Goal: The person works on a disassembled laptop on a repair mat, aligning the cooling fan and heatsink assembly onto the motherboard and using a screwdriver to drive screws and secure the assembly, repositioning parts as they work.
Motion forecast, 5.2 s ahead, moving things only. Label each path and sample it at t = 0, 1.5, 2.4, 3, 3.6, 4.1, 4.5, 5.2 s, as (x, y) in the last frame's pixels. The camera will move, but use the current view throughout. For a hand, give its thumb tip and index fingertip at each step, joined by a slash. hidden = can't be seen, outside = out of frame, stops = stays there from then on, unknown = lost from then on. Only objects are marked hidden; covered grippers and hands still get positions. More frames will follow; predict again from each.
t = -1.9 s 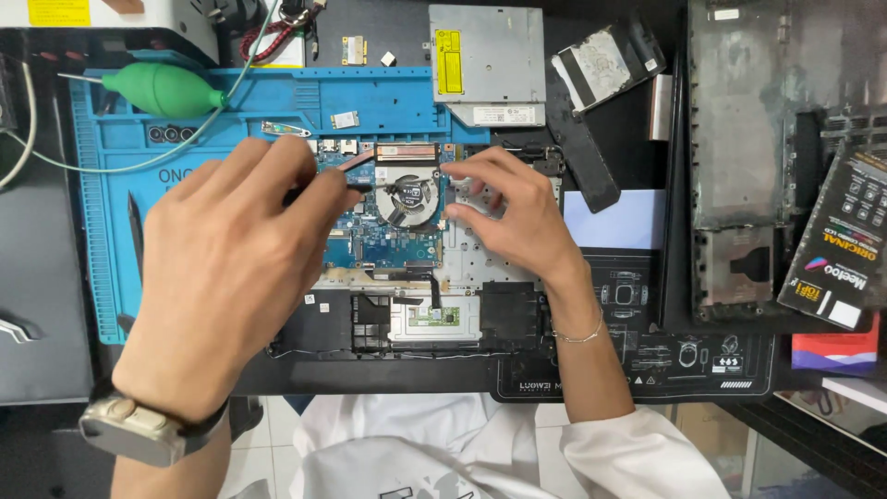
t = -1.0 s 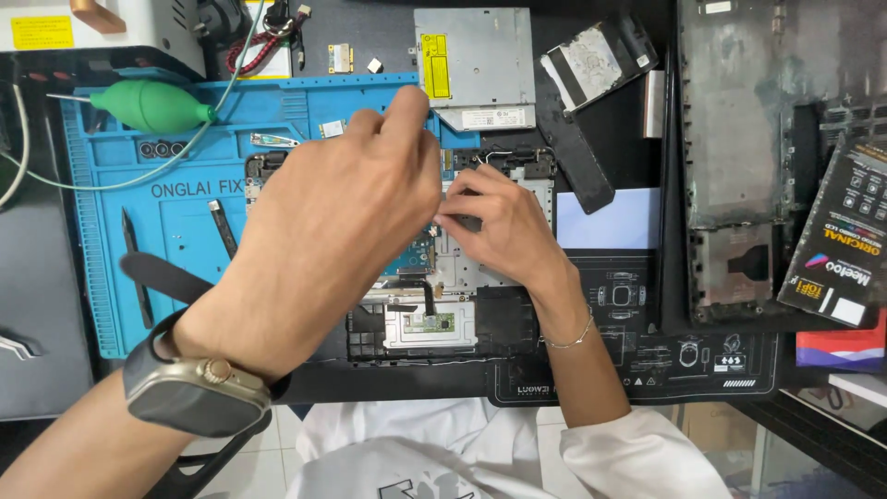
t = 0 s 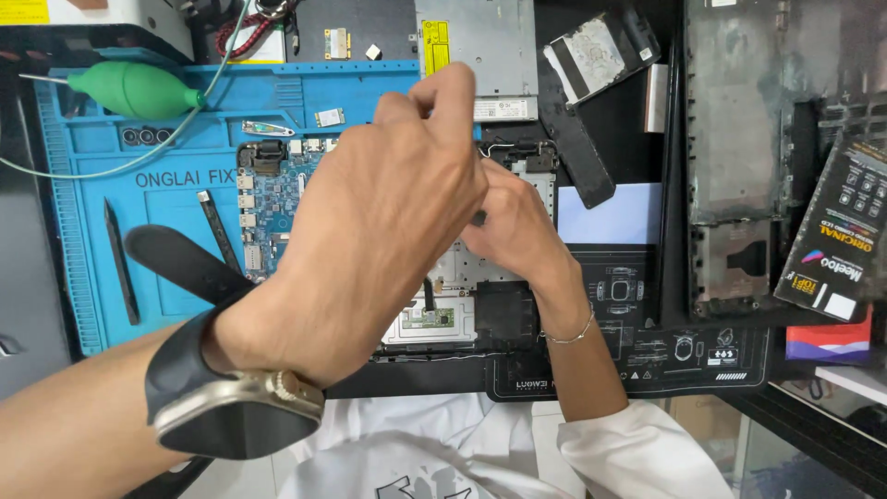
black-handled precision screwdriver: hidden (357, 260) (362, 268) (361, 263) (357, 264) (358, 265) (340, 269) (339, 270)
left hand: (410, 182)/(416, 155) (320, 269)/(317, 256) (326, 275)/(319, 269) (330, 272)/(324, 268) (327, 275)/(320, 280) (335, 282)/(323, 283) (299, 286)/(294, 283) (309, 288)/(297, 278)
right hand: (452, 219)/(447, 193) (414, 268)/(409, 230) (419, 257)/(423, 233) (421, 246)/(419, 237) (417, 245)/(414, 231) (413, 244)/(411, 234) (473, 206)/(480, 197) (474, 202)/(482, 197)

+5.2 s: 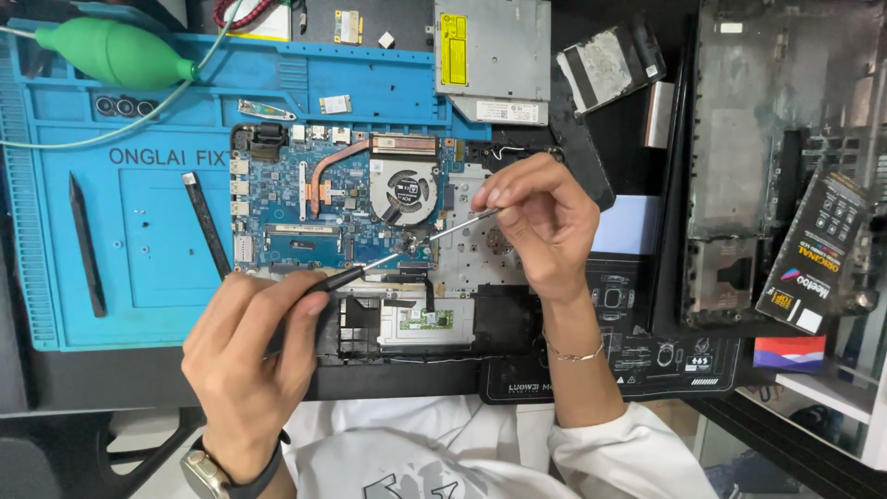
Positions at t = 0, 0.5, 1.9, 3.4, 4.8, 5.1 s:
black-handled precision screwdriver: (355, 273) (377, 165) hidden hidden hidden hidden
left hand: (322, 291)/(311, 280) (349, 177)/(336, 161) (449, 176)/(446, 146) (465, 162)/(465, 145) (454, 170)/(446, 167) (435, 168)/(433, 163)
right hand: (498, 208)/(505, 202) (457, 197)/(456, 166) (454, 205)/(455, 188) (449, 216)/(464, 167) (453, 213)/(458, 177) (447, 213)/(445, 186)

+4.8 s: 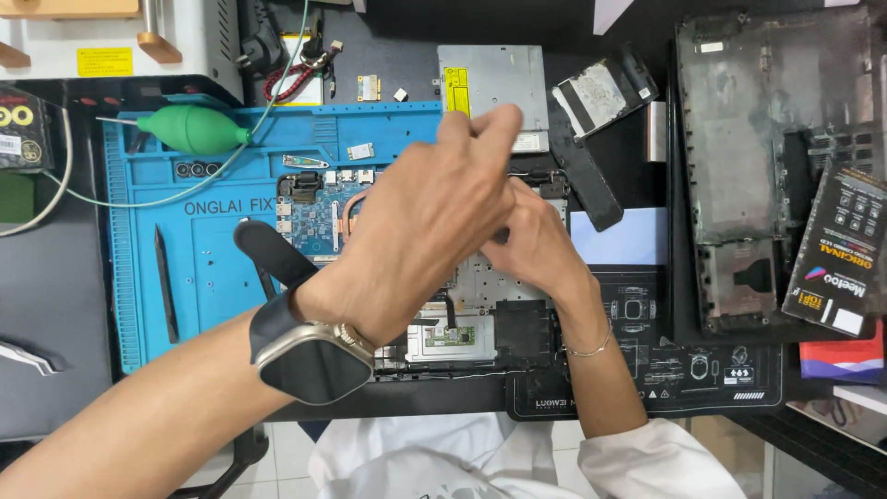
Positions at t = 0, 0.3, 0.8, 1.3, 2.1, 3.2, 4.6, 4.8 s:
left hand: (460, 194)/(453, 191) (443, 193)/(442, 189) (456, 210)/(447, 205) (395, 164)/(392, 149) (339, 224)/(331, 194) (348, 224)/(337, 199) (343, 218)/(338, 198) (344, 217)/(337, 197)
right hand: (472, 237)/(474, 205) (466, 237)/(462, 213) (467, 235)/(465, 207) (465, 234)/(462, 208) (446, 247)/(446, 189) (464, 258)/(460, 242) (459, 250)/(461, 242) (459, 250)/(464, 241)

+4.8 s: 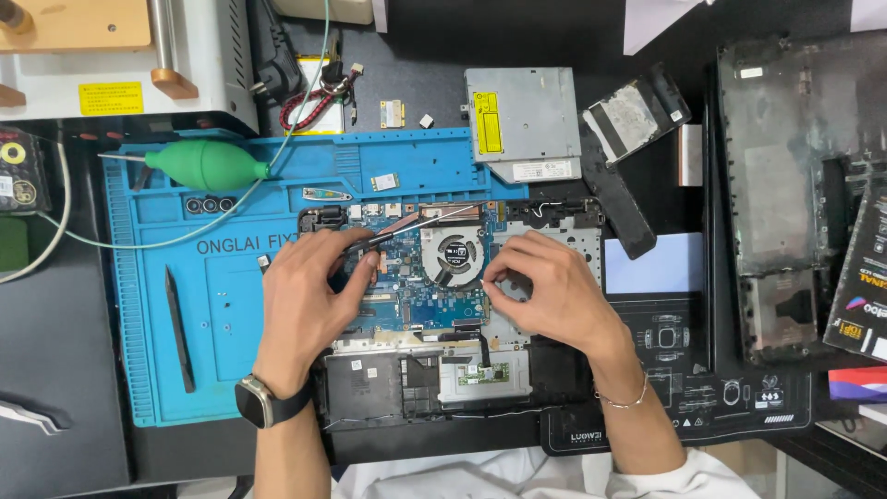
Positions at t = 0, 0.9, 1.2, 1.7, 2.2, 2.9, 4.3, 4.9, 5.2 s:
black-handled precision screwdriver: (384, 237) (391, 235) (390, 230) (427, 262) (468, 266) (465, 246) (504, 320) stops
left hand: (374, 257)/(365, 236) (379, 259)/(367, 235) (380, 258)/(365, 236) (416, 295)/(387, 280) (463, 302)/(450, 278) (469, 285)/(442, 263) (488, 337)/(474, 289) stops

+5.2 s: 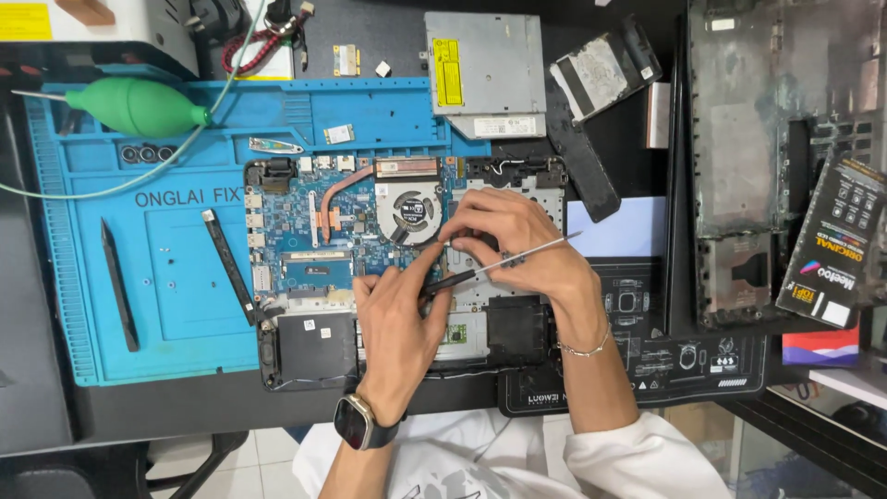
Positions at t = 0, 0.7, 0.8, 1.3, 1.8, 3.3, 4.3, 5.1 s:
black-handled precision screwdriver: (466, 276) (470, 276) (470, 277) (470, 282) (468, 277) (465, 273) (443, 275) (434, 260)
left hand: (445, 289)/(436, 243) (450, 291)/(440, 244) (451, 291)/(440, 244) (452, 294)/(437, 246) (450, 290)/(438, 240) (447, 289)/(440, 242) (436, 267)/(439, 234) (439, 264)/(427, 280)
right hand: (456, 248)/(452, 233) (455, 245)/(445, 222) (457, 249)/(441, 221) (465, 247)/(431, 214) (460, 251)/(435, 203) (458, 247)/(435, 196) (455, 247)/(434, 197) (471, 241)/(437, 204)

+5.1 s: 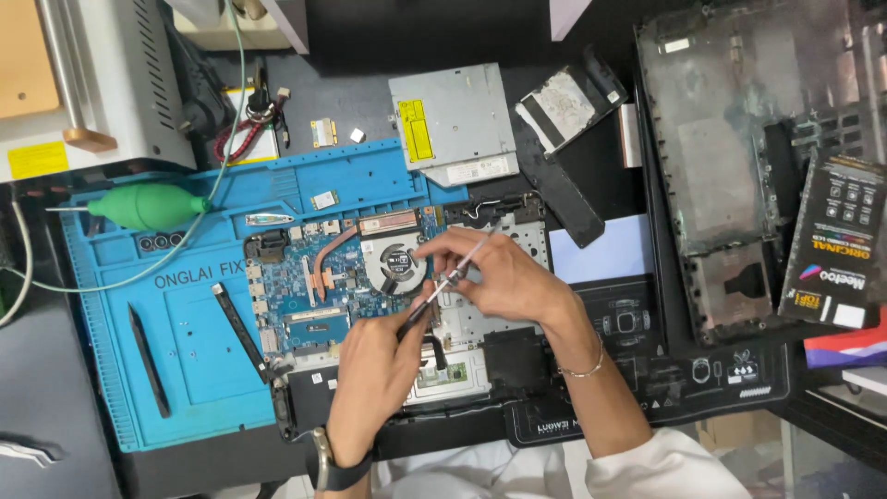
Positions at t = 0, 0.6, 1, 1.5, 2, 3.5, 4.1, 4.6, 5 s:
black-handled precision screwdriver: (423, 308) (375, 327) (384, 310) (392, 311) (372, 315) (376, 318) (412, 292) (371, 306) (402, 297)
left hand: (426, 312)/(418, 327) (393, 322)/(422, 310) (408, 314)/(428, 309) (413, 312)/(428, 305) (392, 308)/(414, 303) (395, 311)/(417, 302) (424, 301)/(423, 288) (395, 298)/(412, 301) (416, 295)/(414, 302)
right hand: (457, 285)/(417, 256) (446, 294)/(409, 262) (448, 293)/(408, 262) (448, 290)/(397, 262) (451, 288)/(397, 259) (441, 287)/(398, 258) (448, 288)/(409, 250) stops

